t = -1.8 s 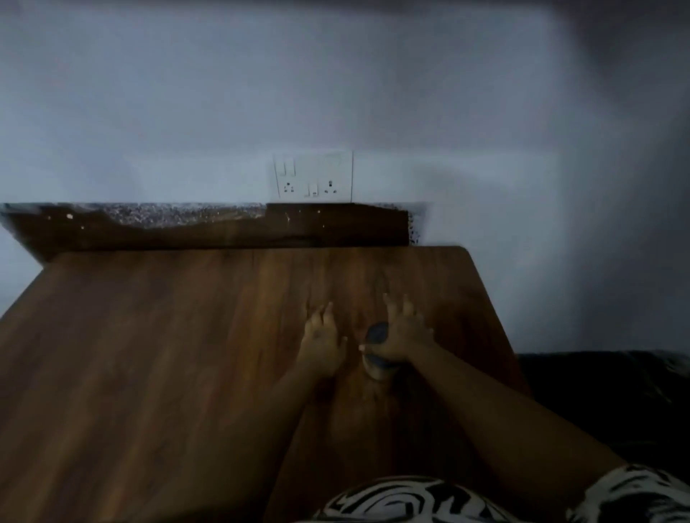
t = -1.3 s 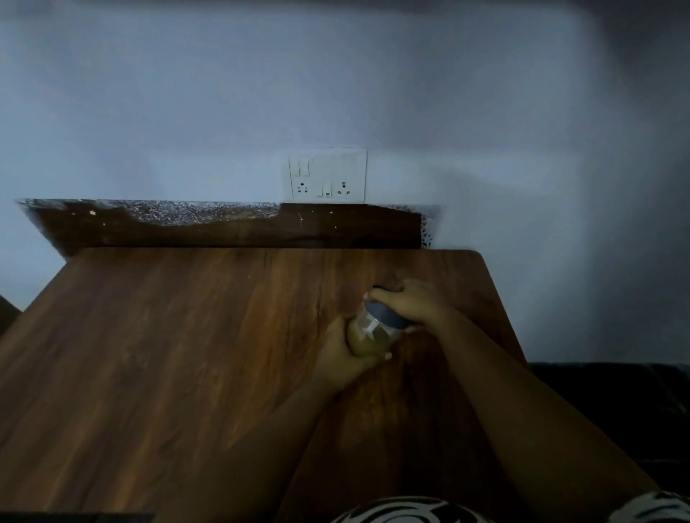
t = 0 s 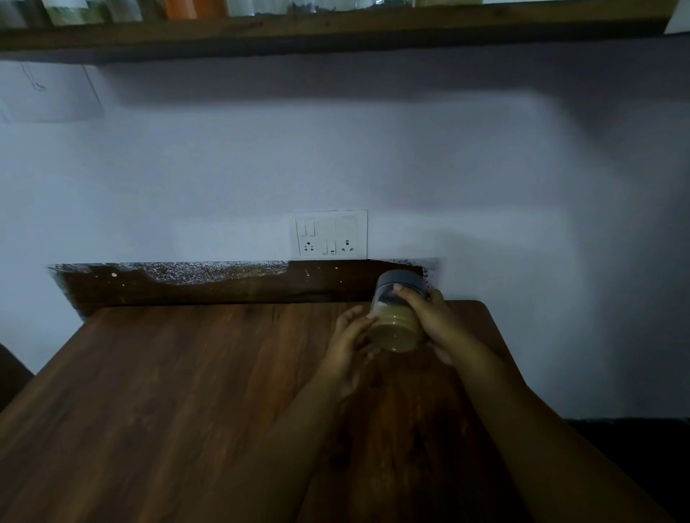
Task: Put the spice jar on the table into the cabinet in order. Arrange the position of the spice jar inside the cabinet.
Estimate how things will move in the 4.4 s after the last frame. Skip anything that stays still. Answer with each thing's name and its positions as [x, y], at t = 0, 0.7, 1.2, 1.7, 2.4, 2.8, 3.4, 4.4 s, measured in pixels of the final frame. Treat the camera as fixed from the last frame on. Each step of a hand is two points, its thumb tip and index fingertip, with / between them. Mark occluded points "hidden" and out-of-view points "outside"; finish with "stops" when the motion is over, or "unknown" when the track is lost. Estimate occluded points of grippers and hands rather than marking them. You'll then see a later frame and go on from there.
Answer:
grey-lidded garam masala jar: [397, 312] [399, 298] [414, 277] [464, 138] outside outside stops
left hand: [380, 316]/[372, 309] [414, 323]/[373, 281] [415, 320]/[386, 247] [456, 185]/[427, 123] [445, 13]/[420, 16] [444, 12]/[419, 21] [440, 13]/[421, 22] outside
right hand: [395, 284]/[414, 285] [403, 282]/[404, 280] [398, 309]/[434, 243] [440, 170]/[490, 115] outside outside outside outside

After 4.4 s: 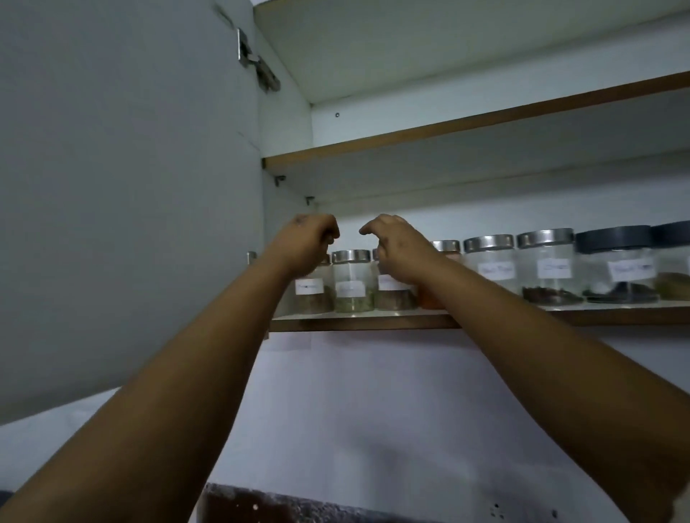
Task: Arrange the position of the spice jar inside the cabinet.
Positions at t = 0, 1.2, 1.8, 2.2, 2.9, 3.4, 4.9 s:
steel-lidded jar of brown seeds: [313, 285] [330, 284] [333, 285] [334, 285] hidden hidden [330, 284]
steel-lidded cinnamon jar: [395, 286] [395, 286] [395, 286] [395, 286] [395, 286] [397, 279] [400, 272]
left hand: [324, 233]/[331, 234] [327, 262]/[332, 255] [329, 261]/[333, 259] [325, 262]/[328, 259] [418, 224]/[411, 234] [404, 251]/[407, 245] [430, 219]/[432, 217]
right hand: [381, 243]/[362, 227] [357, 265]/[353, 258] [355, 269]/[349, 254] [353, 270]/[355, 263] [428, 202]/[426, 199] [435, 246]/[436, 246] [445, 215]/[435, 210]

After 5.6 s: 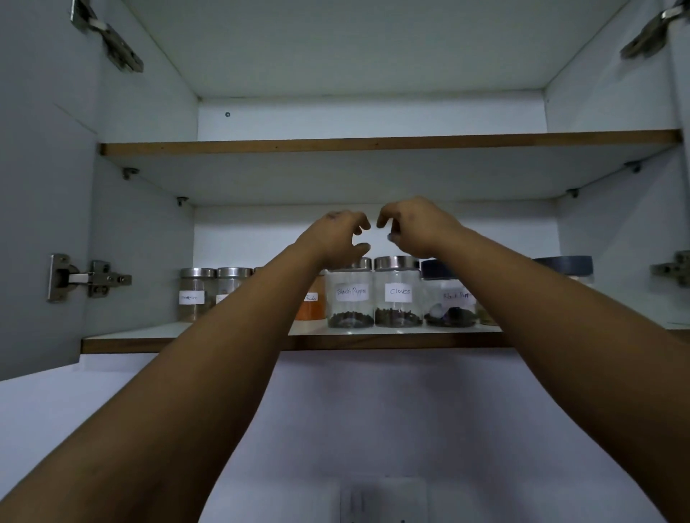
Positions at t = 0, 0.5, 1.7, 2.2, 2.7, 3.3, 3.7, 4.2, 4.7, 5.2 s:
steel-lidded black pepper jar: [350, 293] [352, 293] [343, 292] [343, 292] [344, 280] stops
steel-lidded cloves jar: [398, 291] [397, 292] [381, 293] [381, 293] [381, 292] [382, 292] [383, 292] [389, 298] stops
grey-lidded coriander powder jar: [487, 315] [487, 315] [487, 315] [487, 315] [487, 315] [487, 315] [487, 315] [487, 315] [487, 315] [521, 293]
left hand: [366, 244]/[366, 224] [360, 257]/[355, 255] [342, 267]/[348, 264] [339, 260]/[344, 252] [336, 266]/[340, 256] [315, 271]/[321, 260] [318, 269]/[320, 257] [346, 241]/[347, 214] [449, 220]/[459, 213] [467, 267]/[452, 265]
right hand: [390, 231]/[379, 223] [394, 254]/[393, 253] [383, 263]/[378, 261] [385, 273]/[380, 263] [382, 268]/[382, 265] [389, 272]/[379, 257] [388, 270]/[380, 262] [379, 231]/[371, 223] [506, 212]/[499, 211] [500, 260]/[495, 259]

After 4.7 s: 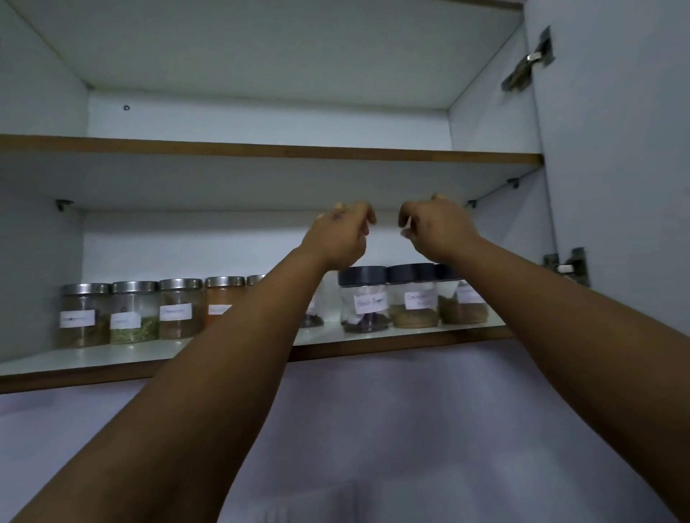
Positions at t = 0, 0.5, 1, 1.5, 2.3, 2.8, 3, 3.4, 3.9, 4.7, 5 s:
grey-lidded garam masala jar: [463, 297] [463, 297] [463, 297] [463, 297] [463, 297] [463, 297] [463, 297] [463, 297] [463, 297] [451, 294] [426, 295]
grey-lidded black pepper jar: [363, 300] [371, 301] [361, 298] [349, 299] [351, 299] stops
grey-lidded coriander powder jar: [414, 295] [411, 298] [395, 297] [380, 298] stops
left hand: [357, 230]/[367, 223] [377, 274]/[364, 272] [359, 278]/[355, 277] [352, 279]/[346, 276] [331, 287]/[345, 274] [315, 286]/[321, 276] [317, 279]/[325, 264] [319, 279]/[302, 273] [319, 276]/[301, 260] [439, 319]/[431, 339] [437, 319]/[427, 336]
right hand: [408, 223]/[402, 221] [407, 266]/[403, 266] [392, 273]/[388, 269] [379, 277]/[376, 271] [373, 277]/[373, 266] [377, 278]/[374, 267] [379, 277]/[375, 261] [387, 264]/[372, 246] [386, 267]/[371, 248] [446, 266]/[444, 269] [427, 272]/[419, 266]

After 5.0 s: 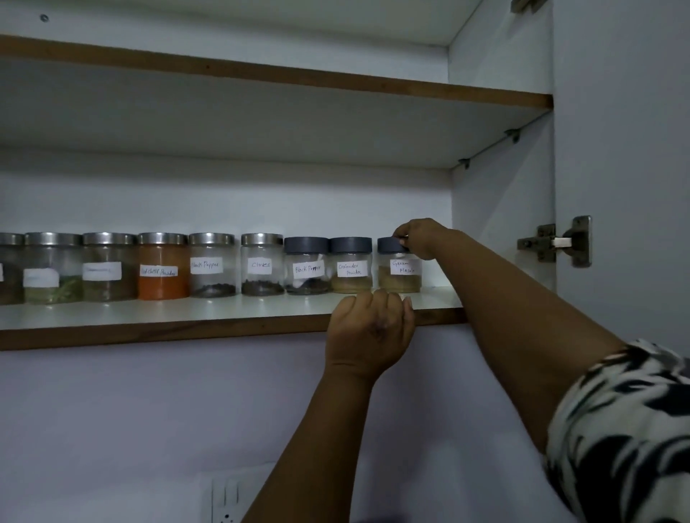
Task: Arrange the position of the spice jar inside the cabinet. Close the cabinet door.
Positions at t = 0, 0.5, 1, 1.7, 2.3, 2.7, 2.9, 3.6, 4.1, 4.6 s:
wooden cabinet door with white inside: [624, 173] [624, 173] [624, 173] [624, 173] [624, 173] outside outside outside [435, 75] [366, 118]
left hand: [399, 294]/[386, 314] [397, 294]/[385, 313] [400, 294]/[388, 315] [508, 357]/[456, 292] unknown
right hand: [403, 239]/[396, 232] [393, 240]/[386, 235] [416, 243]/[399, 206] [543, 285]/[539, 235] unknown

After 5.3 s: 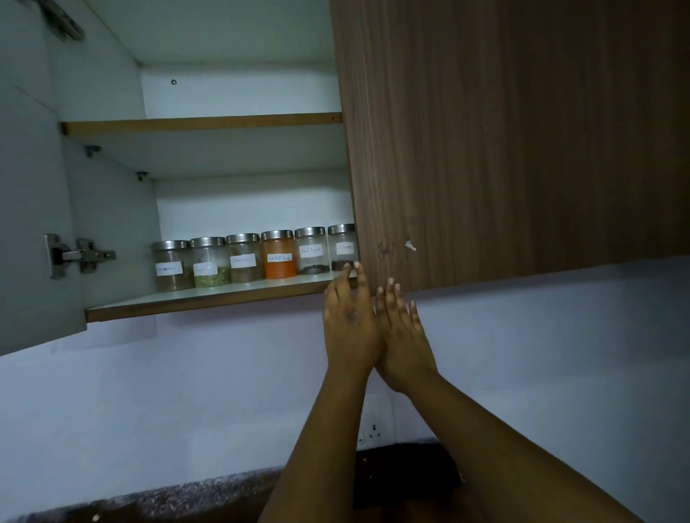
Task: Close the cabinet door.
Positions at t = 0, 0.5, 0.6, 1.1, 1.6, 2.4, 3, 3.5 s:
wooden cabinet door with white inside: [34, 178] [34, 178] [34, 178] [34, 178] hidden [131, 64] [190, 149] [194, 176]
left hand: [372, 295]/[356, 268] [251, 472]/[154, 384] outside/[14, 429] unknown
right hand: [368, 339]/[386, 289] [295, 441]/[331, 336] [201, 520]/[264, 363] unknown

